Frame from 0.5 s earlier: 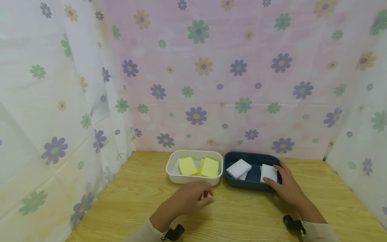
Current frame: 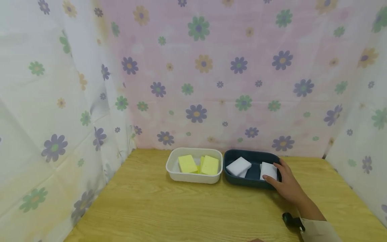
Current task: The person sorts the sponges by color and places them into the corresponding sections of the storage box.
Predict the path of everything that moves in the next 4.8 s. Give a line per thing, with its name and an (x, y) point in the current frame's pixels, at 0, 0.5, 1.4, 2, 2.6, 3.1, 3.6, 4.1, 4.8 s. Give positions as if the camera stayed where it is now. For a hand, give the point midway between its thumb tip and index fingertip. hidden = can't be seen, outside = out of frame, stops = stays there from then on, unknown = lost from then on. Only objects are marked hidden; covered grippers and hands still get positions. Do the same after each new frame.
white rectangular sponge: hidden hidden (243, 224) (237, 217) (240, 219) (243, 212) (245, 201) (246, 192) (248, 178)
left hand: (260, 235) outside (239, 225) (232, 217) (231, 208) (231, 196) (232, 191) (229, 190) (232, 176)

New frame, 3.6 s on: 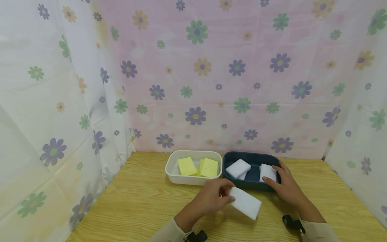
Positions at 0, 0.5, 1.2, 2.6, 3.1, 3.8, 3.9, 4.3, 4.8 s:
white rectangular sponge: (245, 203) (245, 194) (248, 180) (256, 167) (258, 171) (259, 172) (258, 171) (256, 174) (256, 174)
left hand: (232, 194) (229, 192) (232, 178) (238, 163) (239, 165) stops

